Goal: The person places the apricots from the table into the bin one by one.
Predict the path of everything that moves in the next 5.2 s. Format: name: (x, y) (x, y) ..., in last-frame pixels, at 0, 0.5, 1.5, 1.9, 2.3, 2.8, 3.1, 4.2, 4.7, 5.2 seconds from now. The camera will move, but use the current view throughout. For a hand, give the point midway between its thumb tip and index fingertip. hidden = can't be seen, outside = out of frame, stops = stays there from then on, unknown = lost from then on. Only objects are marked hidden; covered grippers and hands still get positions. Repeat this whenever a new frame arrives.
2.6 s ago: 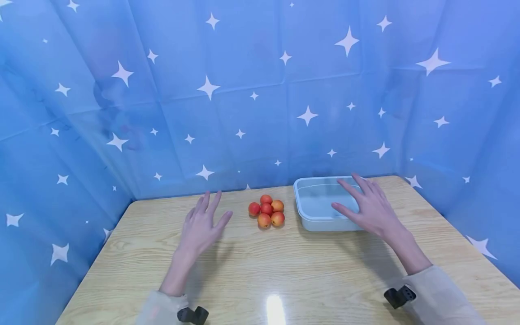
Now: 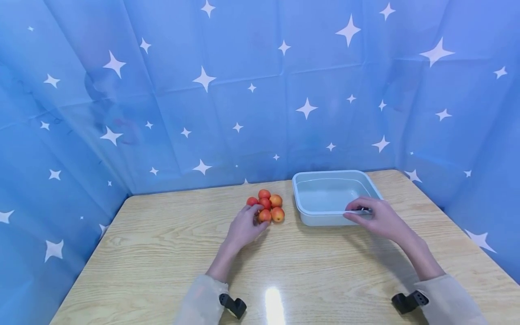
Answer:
orange-red apricot: (265, 216) (263, 217) (265, 206) (272, 201) (279, 198) (291, 196) (299, 197) hidden hidden hidden
left hand: (273, 216) (271, 218) (275, 205) (280, 202) (287, 199) (300, 198) (307, 198) (316, 198) (308, 199) (301, 202)

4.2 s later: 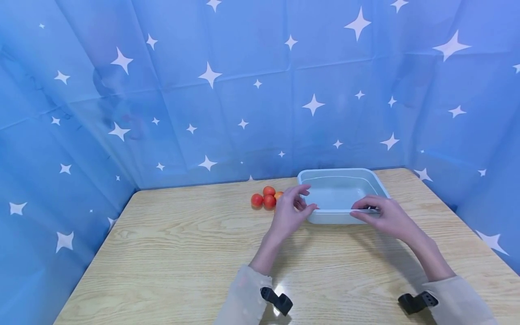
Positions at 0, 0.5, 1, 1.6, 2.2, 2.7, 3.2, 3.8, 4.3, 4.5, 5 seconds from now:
orange-red apricot: (281, 213) (281, 213) (281, 213) (281, 213) (281, 213) (280, 213) (277, 216) (279, 210) (284, 207) (286, 205) (291, 200)
left hand: (321, 197) (313, 198) (306, 200) (295, 205) (291, 213) (288, 213) (289, 216) (291, 209) (296, 207) (297, 205) (303, 199)

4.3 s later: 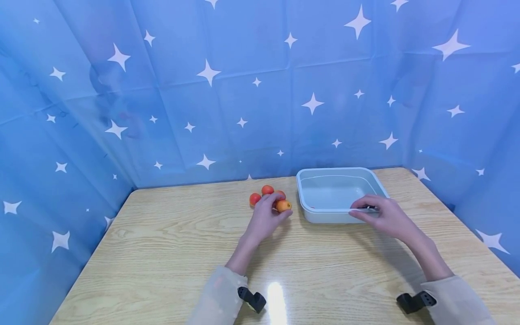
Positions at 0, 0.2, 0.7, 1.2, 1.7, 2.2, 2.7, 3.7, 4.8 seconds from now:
orange-red apricot: (284, 207) (285, 205) (291, 199) (303, 195) (316, 197) (353, 203) stops
left hand: (295, 206) (296, 204) (302, 198) (313, 194) (325, 196) (329, 197) (326, 197) (300, 194) (272, 195)

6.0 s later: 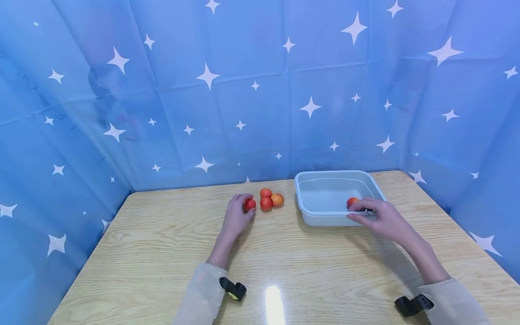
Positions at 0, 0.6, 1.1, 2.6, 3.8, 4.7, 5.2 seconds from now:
red apricot: (250, 205) (250, 199) (260, 192) (307, 194) (354, 204) stops
left hand: (260, 203) (260, 196) (270, 189) (317, 194) (305, 193) (283, 199) (276, 202)

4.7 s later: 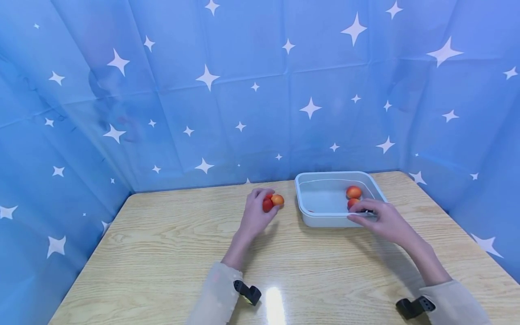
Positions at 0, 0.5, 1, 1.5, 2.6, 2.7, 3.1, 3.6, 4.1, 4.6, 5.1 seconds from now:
red apricot: (267, 205) (267, 205) (263, 206) (261, 207) (272, 196) (273, 195) (282, 192) (297, 192) (310, 196) (329, 213) (329, 213)
left hand: (283, 200) (276, 203) (273, 205) (272, 206) (281, 194) (283, 193) (292, 190) (308, 191) (320, 196) (321, 195) (314, 193)

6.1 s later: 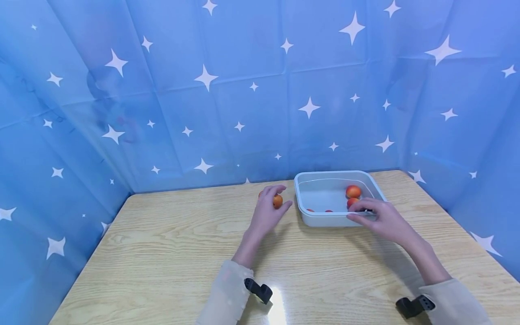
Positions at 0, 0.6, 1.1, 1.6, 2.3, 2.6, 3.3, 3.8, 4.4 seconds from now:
orange apricot: (277, 201) (277, 201) (280, 205) (282, 209) (281, 205) (281, 202) (289, 192) (301, 191) (315, 196)
left hand: (295, 195) (291, 199) (288, 204) (290, 208) (289, 206) (290, 202) (298, 191) (310, 191) (322, 194)

